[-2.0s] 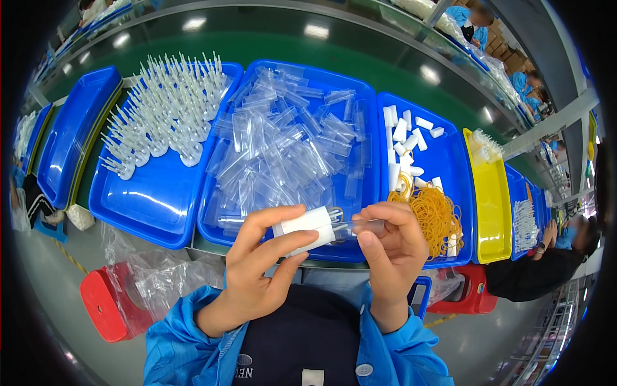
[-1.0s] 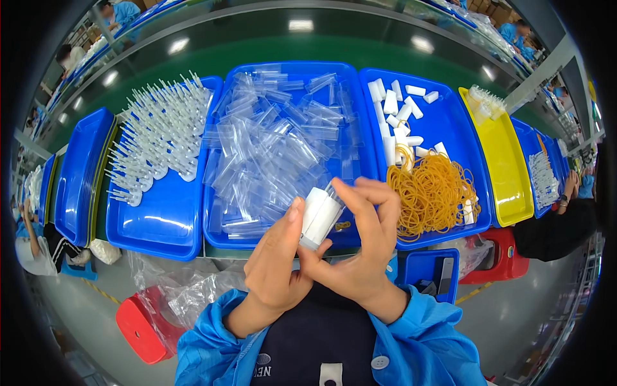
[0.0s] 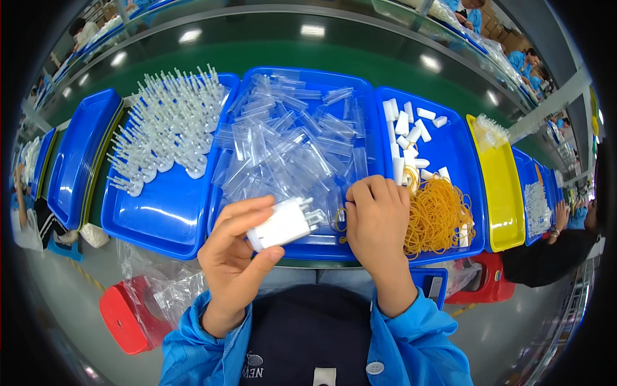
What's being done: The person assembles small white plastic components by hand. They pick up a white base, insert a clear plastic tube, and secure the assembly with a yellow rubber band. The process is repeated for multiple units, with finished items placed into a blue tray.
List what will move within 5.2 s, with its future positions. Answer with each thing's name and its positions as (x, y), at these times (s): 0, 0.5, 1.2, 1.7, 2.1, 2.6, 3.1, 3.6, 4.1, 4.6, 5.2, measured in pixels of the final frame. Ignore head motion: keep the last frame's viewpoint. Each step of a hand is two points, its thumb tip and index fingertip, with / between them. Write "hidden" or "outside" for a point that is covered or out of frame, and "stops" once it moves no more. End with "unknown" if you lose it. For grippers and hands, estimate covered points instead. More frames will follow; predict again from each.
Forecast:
white multi-lobed plastic assembly: (281, 225) (295, 234) (305, 241) (307, 240) (313, 237) (324, 246) (359, 243) (392, 222) (388, 222) (354, 226) (360, 234)
clear plastic sleeve: (351, 196) (372, 207) (371, 230) (361, 240) (369, 236) (370, 237) (367, 234) hidden hidden hidden hidden
yellow rubber band: hidden hidden hidden hidden hidden hidden hidden hidden (465, 199) (462, 218) (464, 206)
left hand: (283, 250)/(270, 212) (295, 259)/(289, 225) (303, 265)/(300, 231) (307, 261)/(302, 229) (317, 263)/(319, 238) (326, 269)/(328, 240) (356, 263)/(344, 226) (388, 247)/(390, 203) (384, 247)/(386, 201) (353, 251)/(345, 205) (358, 260)/(352, 215)
right hand: (355, 204)/(354, 197) (385, 224)/(384, 203) (382, 229)/(379, 213) (373, 238)/(368, 225) (376, 238)/(377, 223) (373, 238)/(382, 210) (342, 265)/(391, 222) (461, 204)/(467, 193) (472, 197)/(471, 186) (466, 224)/(475, 229) (466, 207)/(471, 211)

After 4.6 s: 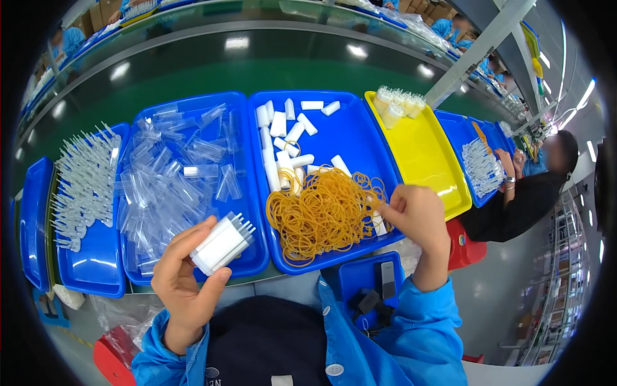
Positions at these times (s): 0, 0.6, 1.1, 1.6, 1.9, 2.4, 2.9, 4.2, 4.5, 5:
white multi-lobed plastic assembly: (221, 245) (208, 254) (215, 272) (208, 294) (223, 277) (233, 288) (248, 283) (426, 114) hidden hidden
yellow rubber band: (380, 204) (362, 195) (250, 261) (231, 286) (250, 270) (241, 277) (248, 271) hidden hidden hidden
left hand: (228, 269)/(206, 227) (236, 276)/(215, 236) (236, 288)/(230, 249) (227, 311)/(214, 276) (244, 290)/(245, 284) (224, 261)/(251, 245) (232, 252)/(275, 248) (231, 276)/(256, 255) (196, 292)/(199, 277) (122, 271)/(120, 271)
right hand: (386, 209)/(398, 211) (365, 195)/(371, 199) (243, 283)/(233, 234) (296, 305)/(270, 238) (250, 299)/(263, 239) (222, 292)/(218, 260) (249, 285)/(249, 239) (424, 124)/(424, 121) (390, 107)/(387, 100) (339, 209)/(337, 197)

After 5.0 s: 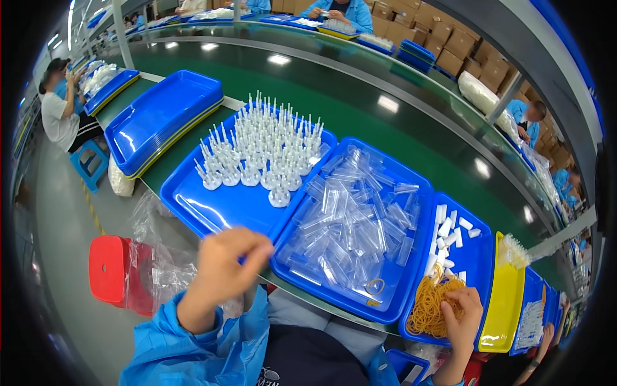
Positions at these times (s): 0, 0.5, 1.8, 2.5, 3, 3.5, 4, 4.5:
white round base with pins: hidden (208, 164) (197, 206) (219, 216) (275, 261) (358, 292) (368, 290) (375, 295)
yellow plastic tray: (503, 294) (503, 294) (503, 294) (508, 301) (502, 316) stops
white wedge-shaped insert: hidden hidden hidden hidden hidden hidden (444, 261) (470, 288)
left hand: (268, 249)/(264, 247) (217, 185)/(215, 146) (202, 217)/(202, 195) (227, 231)/(214, 190) (280, 285)/(261, 235) (349, 295)/(360, 278) (358, 304)/(371, 272) (366, 311)/(376, 276)
right hand: (446, 306)/(451, 298) (458, 282)/(463, 270) (466, 274)/(467, 268) (480, 337)/(480, 338) (473, 350)/(472, 354) (455, 265)/(458, 256) (445, 259)/(450, 255) (472, 295)/(479, 290)

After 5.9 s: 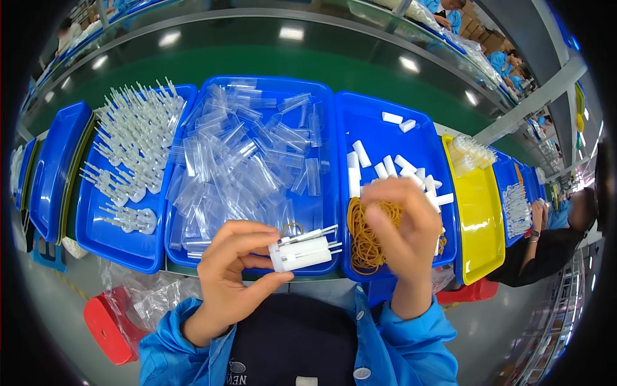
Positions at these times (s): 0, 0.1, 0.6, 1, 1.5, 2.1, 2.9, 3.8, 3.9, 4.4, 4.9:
white round base with pins: (292, 253) (291, 250) (289, 242) (287, 240) (294, 242) (298, 244) (303, 256) (291, 250) (292, 251) (291, 247) (298, 253)
white wedge-shaped insert: hidden hidden (357, 200) (363, 210) (395, 188) (353, 231) (322, 255) (304, 256) (305, 257) (304, 254) (311, 259)
white wedge-shaped insert: (362, 153) (362, 153) (362, 153) (362, 153) (362, 153) (362, 153) (362, 153) (372, 151) (390, 135) (364, 225) (359, 241)
left hand: (293, 276)/(281, 237) (287, 273)/(276, 235) (284, 266)/(273, 224) (279, 260)/(269, 223) (286, 267)/(278, 232) (293, 270)/(286, 236) (300, 276)/(296, 237) (286, 270)/(281, 232) (283, 271)/(280, 233) (286, 270)/(279, 231) (290, 274)/(286, 234)
right hand: (357, 221)/(362, 199) (360, 184)/(359, 165) (355, 203)/(356, 186) (362, 213)/(359, 194) (407, 191)/(408, 179) (369, 231)/(370, 210) (338, 254)/(342, 240) (369, 155)/(380, 153) (390, 138)/(396, 140) (382, 218)/(377, 219) (363, 248)/(364, 228)

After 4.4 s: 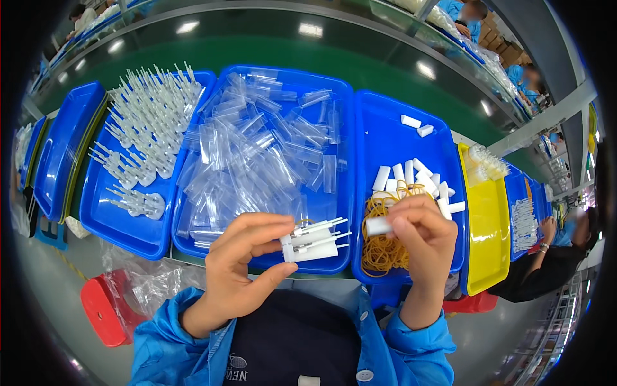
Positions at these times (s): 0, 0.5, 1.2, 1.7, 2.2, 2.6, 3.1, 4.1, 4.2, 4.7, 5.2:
white round base with pins: (304, 243) (310, 249) (320, 266) (309, 245) (306, 244) (304, 242) (319, 257) (312, 247) (312, 246) (308, 245) (310, 250)
white wedge-shaped insert: (379, 226) (373, 242) (335, 266) (320, 254) (320, 255) (318, 254) hidden hidden hidden hidden hidden
white wedge-shaped insert: hidden hidden hidden (420, 165) (437, 156) (379, 228) (345, 258) (323, 260) (323, 259) (320, 258) hidden
white wedge-shaped insert: hidden hidden hidden hidden hidden hidden hidden (433, 158) (450, 151) (392, 221) (362, 256)
left hand: (296, 266)/(293, 225) (299, 270)/(300, 229) (312, 284)/(318, 240) (294, 265)/(295, 231) (295, 268)/(293, 222) (293, 265)/(289, 220) (306, 277)/(310, 232) (303, 270)/(299, 228) (302, 272)/(299, 228) (298, 270)/(292, 224) (301, 275)/(297, 227)
right hand: (396, 221)/(391, 221) (375, 249)/(379, 229) (337, 278)/(339, 265) (422, 166)/(423, 162) (440, 160)/(441, 152) (392, 239)/(393, 228) (359, 267)/(362, 255) (429, 160)/(438, 163) (444, 156)/(451, 158) (393, 238)/(400, 223) (367, 266)/(367, 247)

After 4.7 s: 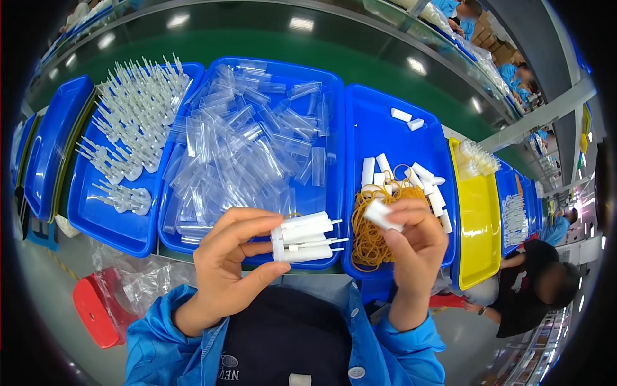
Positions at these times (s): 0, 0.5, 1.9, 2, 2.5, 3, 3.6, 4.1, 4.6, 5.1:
white round base with pins: (297, 240) (299, 245) (302, 253) (296, 248) (252, 236) (269, 239) (282, 240) (284, 241) (289, 242) (291, 241)
white wedge-shaped insert: (383, 215) (353, 251) (312, 256) (302, 253) (259, 247) hidden hidden hidden hidden hidden
clear plastic sleeve: hidden hidden hidden hidden (316, 180) (359, 215) (358, 243) (345, 248) (349, 246) (340, 232)
left hand: (287, 265)/(280, 219) (290, 271)/(285, 222) (296, 276)/(291, 227) (289, 273)/(285, 227) (234, 252)/(244, 215) (262, 262)/(261, 225) (276, 262)/(277, 224) (279, 264)/(280, 225) (284, 268)/(285, 233) (285, 270)/(291, 238)
right hand: (384, 232)/(391, 217) (357, 261)/(358, 241) (318, 265)/(316, 246) (311, 261)/(308, 241) (316, 199)/(317, 165) (367, 218)/(367, 202) (366, 248)/(379, 228) (352, 256)/(366, 234) (352, 252)/(367, 235) (342, 234)/(352, 212)

